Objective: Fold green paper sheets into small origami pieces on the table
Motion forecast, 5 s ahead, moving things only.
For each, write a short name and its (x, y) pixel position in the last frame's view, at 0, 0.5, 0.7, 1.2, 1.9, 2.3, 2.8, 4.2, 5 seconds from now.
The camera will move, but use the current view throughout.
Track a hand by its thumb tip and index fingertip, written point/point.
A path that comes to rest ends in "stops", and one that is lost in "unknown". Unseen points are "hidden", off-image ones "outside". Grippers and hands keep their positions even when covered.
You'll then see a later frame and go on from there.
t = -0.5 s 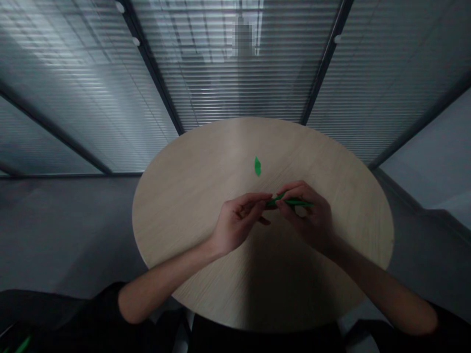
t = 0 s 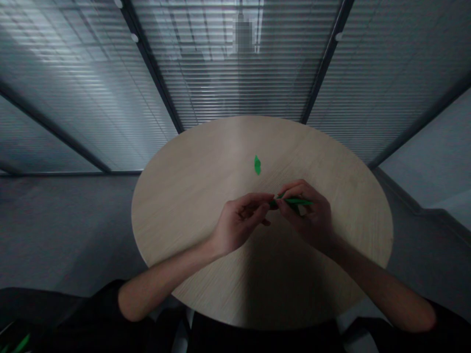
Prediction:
left hand: (269, 206)/(274, 200) (268, 205)/(276, 201) (266, 203)/(276, 199) (268, 203)/(275, 199) (270, 205)/(273, 200) (266, 204)/(273, 195) (271, 210)/(270, 203) (269, 206)/(267, 198) (267, 204)/(261, 200)

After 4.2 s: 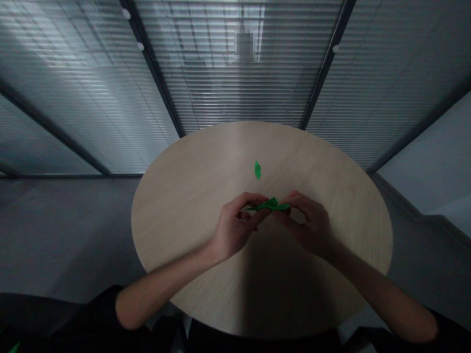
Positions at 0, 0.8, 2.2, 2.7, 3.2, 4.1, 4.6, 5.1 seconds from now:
large folded green paper: (272, 205) (270, 204) (277, 204) (274, 203) (270, 205) (261, 214) stops
left hand: (270, 211)/(267, 203) (268, 209)/(261, 206) (271, 215)/(271, 212) (266, 210)/(264, 206) (267, 211)/(264, 204) (270, 220)/(268, 213) (268, 217)/(265, 214) (271, 217)/(261, 215)

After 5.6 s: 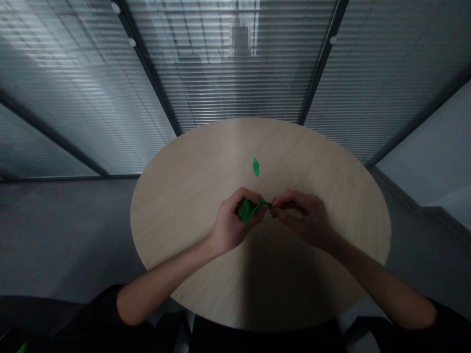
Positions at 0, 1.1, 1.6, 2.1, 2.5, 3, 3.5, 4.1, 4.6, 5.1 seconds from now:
right hand: (271, 212)/(274, 211) (272, 209)/(275, 209) (274, 208)/(276, 209) (278, 203)/(276, 203) (276, 204)/(277, 206) (272, 206)/(271, 207) (279, 198)/(271, 204) (273, 206)/(273, 210) (272, 208)/(272, 209) (269, 210)/(269, 209)

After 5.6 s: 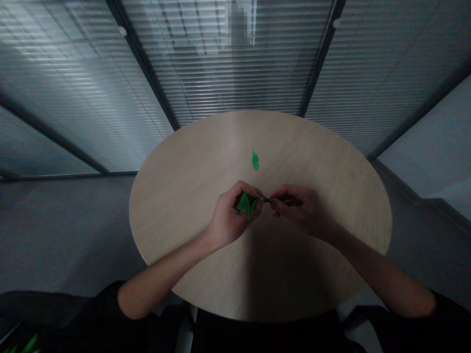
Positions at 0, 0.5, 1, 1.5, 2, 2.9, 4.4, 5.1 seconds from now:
large folded green paper: (249, 203) (251, 204) (252, 205) (256, 207) (256, 206) (266, 203) (266, 199) (264, 196)
left hand: (261, 203)/(257, 201) (262, 205)/(259, 202) (262, 206)/(259, 200) (262, 212)/(262, 203) (263, 209)/(263, 204) (263, 211)/(273, 192) (261, 205)/(264, 194) (255, 193)/(257, 191)
right hand: (269, 204)/(269, 204) (268, 204)/(271, 206) (266, 206)/(271, 207) (267, 205)/(268, 206) (265, 206)/(266, 208) (268, 202)/(268, 204) (267, 200)/(266, 199) (274, 197)/(271, 182)

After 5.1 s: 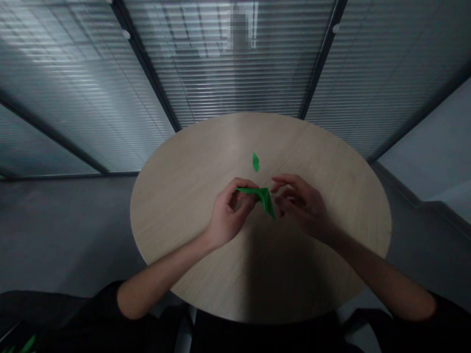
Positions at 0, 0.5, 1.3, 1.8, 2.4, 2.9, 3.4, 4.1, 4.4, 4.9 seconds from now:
left hand: (255, 195)/(257, 192) (263, 199)/(262, 194) (263, 203)/(268, 200) (265, 205)/(266, 202) (263, 207)/(262, 203) (261, 209)/(262, 203) (261, 207)/(262, 200) (265, 209)/(265, 198) (268, 213)/(265, 196) (263, 203)/(262, 195)
right hand: (274, 199)/(272, 183) (271, 205)/(271, 202) (273, 204)/(272, 198) (273, 206)/(272, 202) (274, 206)/(272, 205) (273, 207)/(271, 206) (274, 208)/(270, 208) (274, 204)/(268, 202) stops

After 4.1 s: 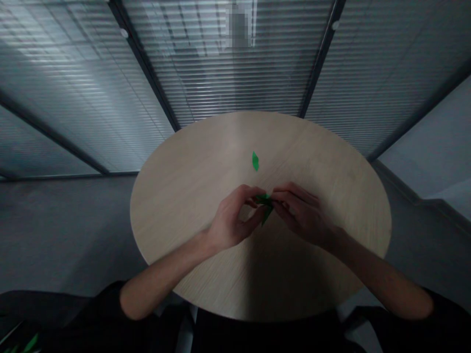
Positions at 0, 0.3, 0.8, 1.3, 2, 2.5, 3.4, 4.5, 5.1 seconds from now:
large folded green paper: (266, 204) (265, 200) (266, 197) (268, 191) (267, 192) (262, 190) (261, 194) (271, 194) (270, 198)
left hand: (264, 209)/(264, 197) (268, 213)/(265, 196) (263, 203)/(262, 195) (258, 194)/(256, 189) (271, 204)/(268, 196) (267, 197)/(258, 190) (266, 196)/(256, 194) (257, 205)/(262, 200) (260, 210)/(266, 206)
right hand: (273, 204)/(268, 202) (273, 204)/(269, 201) (274, 206)/(269, 199) (270, 196)/(265, 191) (270, 201)/(273, 201) (277, 195)/(280, 196) (270, 199)/(267, 191) (279, 191)/(280, 192) (279, 194)/(273, 195)

